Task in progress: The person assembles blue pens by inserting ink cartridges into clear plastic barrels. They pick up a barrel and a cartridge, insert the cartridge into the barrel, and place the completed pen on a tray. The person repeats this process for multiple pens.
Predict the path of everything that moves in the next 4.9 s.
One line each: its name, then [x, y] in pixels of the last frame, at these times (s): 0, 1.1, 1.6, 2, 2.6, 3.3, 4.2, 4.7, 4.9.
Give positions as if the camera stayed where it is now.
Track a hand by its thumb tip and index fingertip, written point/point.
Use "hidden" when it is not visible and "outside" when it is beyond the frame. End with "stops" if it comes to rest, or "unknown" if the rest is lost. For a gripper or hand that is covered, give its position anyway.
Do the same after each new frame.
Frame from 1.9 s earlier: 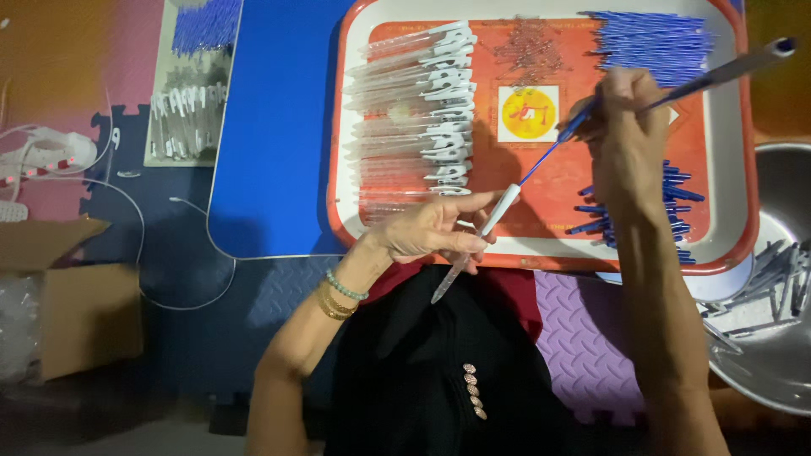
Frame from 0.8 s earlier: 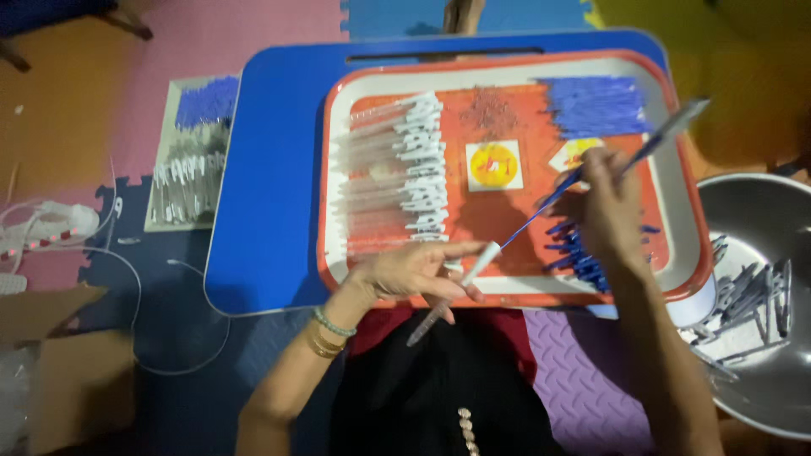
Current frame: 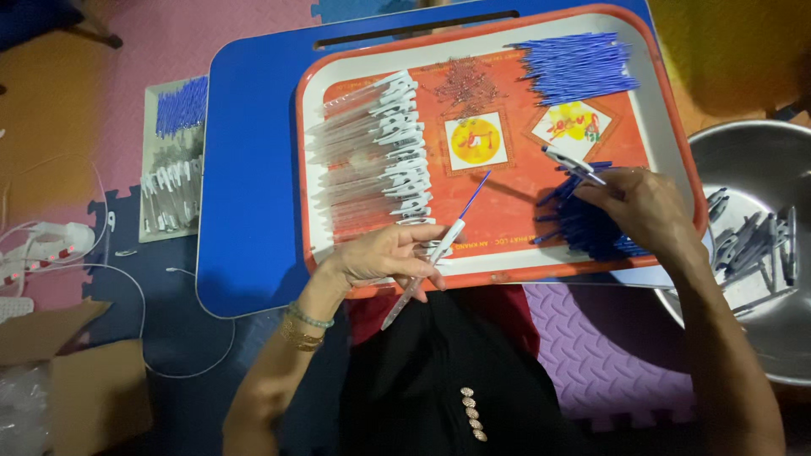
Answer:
assembled blue pen with white clip: [585, 174] [688, 61] [678, 64] [669, 62] hidden hidden hidden hidden hidden
blue ink cartridge: [471, 200] [595, 95] [592, 101] [587, 113] hidden hidden hidden hidden hidden
bunch of assembled pens: [751, 247] [751, 247] [751, 247] [751, 247] [751, 247] [751, 247] [735, 233] [726, 265] [777, 247]
left hand: [424, 275]/[449, 237] [412, 112]/[423, 116] [435, 85]/[450, 94] [347, 145]/[357, 138] [319, 171]/[319, 148] [299, 188]/[288, 166] [296, 168]/[289, 160] [316, 172]/[309, 154] [308, 181]/[299, 162]
right hand: [582, 193]/[589, 185] [640, 74]/[631, 80] [635, 78]/[629, 80] [627, 80]/[626, 87] [800, 150]/[790, 146] [673, 274]/[676, 306] [717, 233]/[754, 240] [702, 265]/[716, 273] [740, 256]/[747, 264]

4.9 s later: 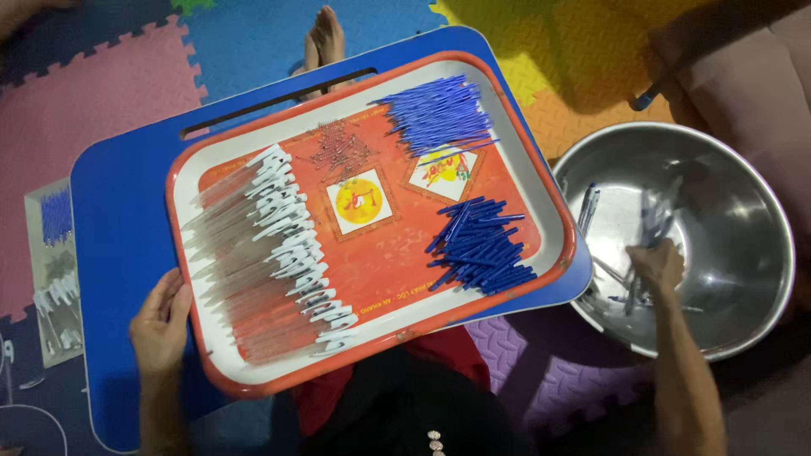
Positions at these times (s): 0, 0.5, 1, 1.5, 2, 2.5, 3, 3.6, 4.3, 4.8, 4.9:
assembled blue pen with white clip: hidden hidden hidden hidden [203, 266] [300, 266] [275, 288] [298, 242] [373, 214] [382, 238] [383, 247]
bunch of assembled pens: [653, 238] [433, 283] [115, 348] [127, 345] [152, 322] stops
clear pen barrel with white clip: hidden hidden hidden hidden hidden [157, 369] [90, 416] [280, 321] [282, 285] [276, 299] [280, 304]
dark blue pen plunger: hidden hidden hidden hidden hidden hidden hidden hidden [239, 222] [252, 236] [262, 242]
left hand: [187, 289]/[175, 270] [106, 300]/[84, 275] [8, 342]/[58, 297] [45, 322]/[98, 288] [162, 327]/[136, 308] [150, 327]/[125, 315] [82, 380]/[67, 355] [294, 345]/[288, 309] [294, 311]/[295, 272] [277, 307]/[289, 280] [284, 316]/[288, 281]
right hand: [629, 249]/[638, 253] [530, 146]/[536, 153] [125, 354]/[150, 331] [85, 348]/[145, 290] [205, 296]/[214, 277] [293, 296]/[288, 284] [269, 316]/[269, 313] [271, 287]/[285, 282] [376, 208]/[348, 229] [339, 266]/[345, 253] [334, 265]/[342, 255]

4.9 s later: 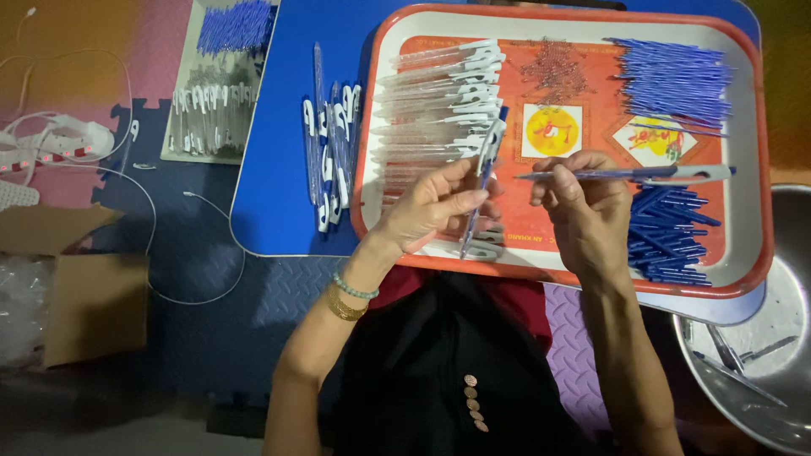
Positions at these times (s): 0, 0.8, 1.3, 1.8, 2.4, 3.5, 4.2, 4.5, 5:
assembled blue pen with white clip: [626, 174] [601, 184] [609, 187] [557, 264] [596, 132] [692, 178] [576, 140] [609, 147] [636, 144]
clear pen barrel with white clip: [482, 184] [486, 197] [488, 205] [481, 206] [482, 229] [472, 261] [479, 155] [448, 138] [453, 147]
dark blue pen plunger: [503, 114] [506, 133] [502, 136] [499, 134] [525, 165] hidden hidden hidden hidden
blue ink cartridge: hidden hidden hidden hidden hidden hidden [527, 165] [530, 159] [543, 158]
left hand: [484, 196]/[496, 166] [503, 209]/[506, 177] [506, 216]/[505, 179] [500, 208]/[500, 181] [492, 236]/[508, 196] [487, 263]/[513, 203] [491, 155]/[492, 161] [430, 123]/[474, 128] [471, 169]/[484, 139]
right hand: [557, 170]/[564, 165] [519, 181]/[533, 179] [517, 184]/[532, 179] [494, 200]/[502, 208] [536, 157]/[517, 148] [675, 200]/[684, 210] [531, 165]/[520, 171] [565, 159]/[551, 173] [587, 160]/[573, 170]

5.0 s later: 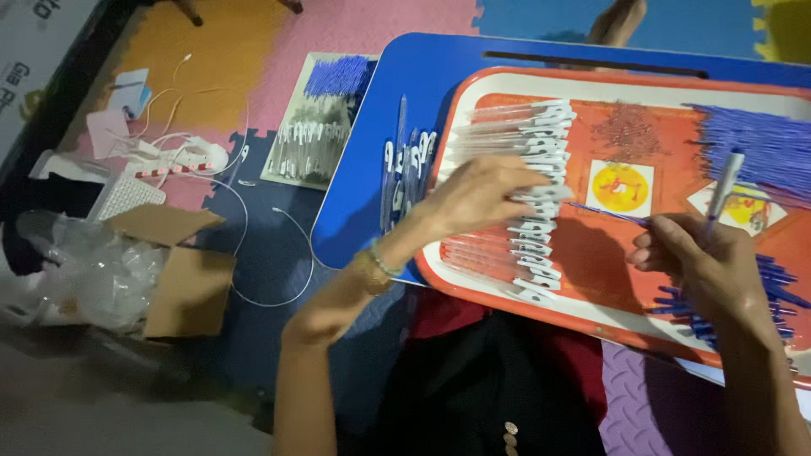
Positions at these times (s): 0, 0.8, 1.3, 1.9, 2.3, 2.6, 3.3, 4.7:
assembled blue pen with white clip: [715, 209] outside [780, 192] [712, 193] [666, 195] [646, 164] [679, 182] [694, 239]
clear pen barrel with white clip: [520, 194] [611, 168] [516, 164] hidden hidden hidden hidden hidden
blue ink cartridge: [611, 213] [735, 196] [727, 200] hidden hidden hidden hidden hidden
clear pen barrel with white clip: hidden hidden [405, 141] [405, 141] [406, 136] [405, 140] [437, 73] [553, 240]
left hand: [535, 215]/[551, 190] [606, 150]/[613, 165] [536, 177]/[551, 155] [431, 135]/[428, 113] [417, 123]/[405, 107] [422, 119]/[411, 108] [433, 70]/[422, 62] [552, 246]/[563, 216]
right hand: [659, 220]/[642, 228] [791, 200]/[782, 212] [755, 209]/[762, 201] outside/[800, 186] [669, 208]/[690, 226] [654, 172]/[670, 187] [633, 203]/[610, 208] [697, 216]/[630, 241]

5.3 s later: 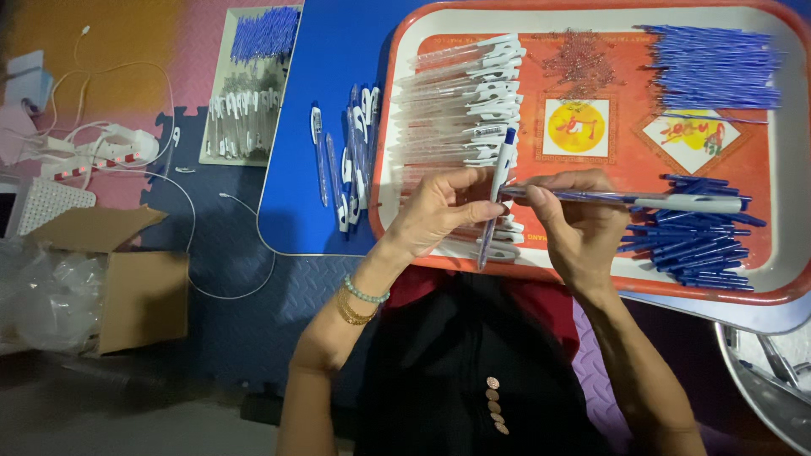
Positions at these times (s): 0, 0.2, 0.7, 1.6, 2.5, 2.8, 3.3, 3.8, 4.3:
assembled blue pen with white clip: [623, 199] [627, 203] [642, 214] [718, 78] [646, 116] [732, 82] [804, 58] [810, 62] outside
clear pen barrel with white clip: [495, 200] [493, 203] [486, 216] [465, 257] [465, 234] [480, 204] [503, 119] [521, 50] [450, 169]
dark blue pen plunger: [511, 136] [507, 136] [512, 143] [623, 162] hidden hidden hidden hidden hidden
blue ink cartridge: hidden hidden hidden [517, 192] [560, 171] [603, 141] [662, 105] [675, 110] [708, 121]
left hand: [512, 211]/[515, 176] [507, 213]/[507, 184] [495, 218]/[500, 182] [477, 260]/[510, 195] [480, 236]/[528, 188] [490, 210]/[539, 157] [522, 83]/[533, 100] [558, 81]/[539, 83] [467, 182]/[474, 167]
right hand: [528, 189]/[544, 183] [517, 189]/[531, 183] [538, 190]/[537, 189] [651, 123]/[635, 149] [599, 140]/[588, 153] [671, 105]/[665, 125] [747, 83]/[725, 99] [753, 95]/[735, 108] [777, 112]/[779, 128]

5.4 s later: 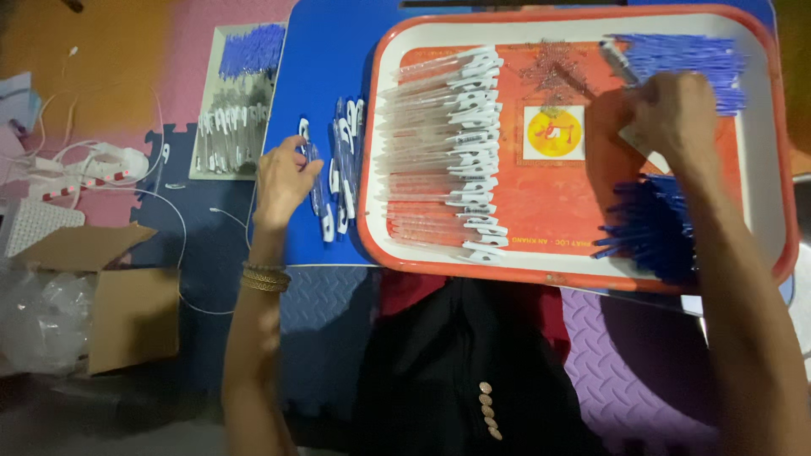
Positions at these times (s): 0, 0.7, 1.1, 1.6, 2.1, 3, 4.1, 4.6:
assembled blue pen with white clip: [626, 68] [636, 30] [616, 149] [574, 172] [571, 180] [549, 97] [714, 65] [742, 83]
clear pen barrel with white clip: [310, 165] [298, 149] [398, 176] [446, 201] [452, 197] [464, 225] [485, 245] [462, 242]
dark blue pen plunger: hidden [298, 93] [410, 99] [460, 126] [468, 130] [502, 156] [635, 115] [674, 133]
blue ink cartridge: hidden hidden hidden hidden hidden hidden [547, 166] [523, 168]
left hand: [320, 160]/[302, 138] [313, 156]/[303, 132] [405, 188]/[420, 157] [453, 206]/[466, 175] [469, 199]/[471, 171] [476, 225]/[493, 183] [499, 248]/[528, 184] [473, 241]/[508, 181]
right hand: [642, 99]/[648, 109] [613, 52]/[589, 80] [525, 167]/[539, 157] [484, 176]/[499, 170] [487, 178]/[502, 175] [499, 152]/[490, 159] [671, 77]/[664, 90] [706, 109]/[698, 121]

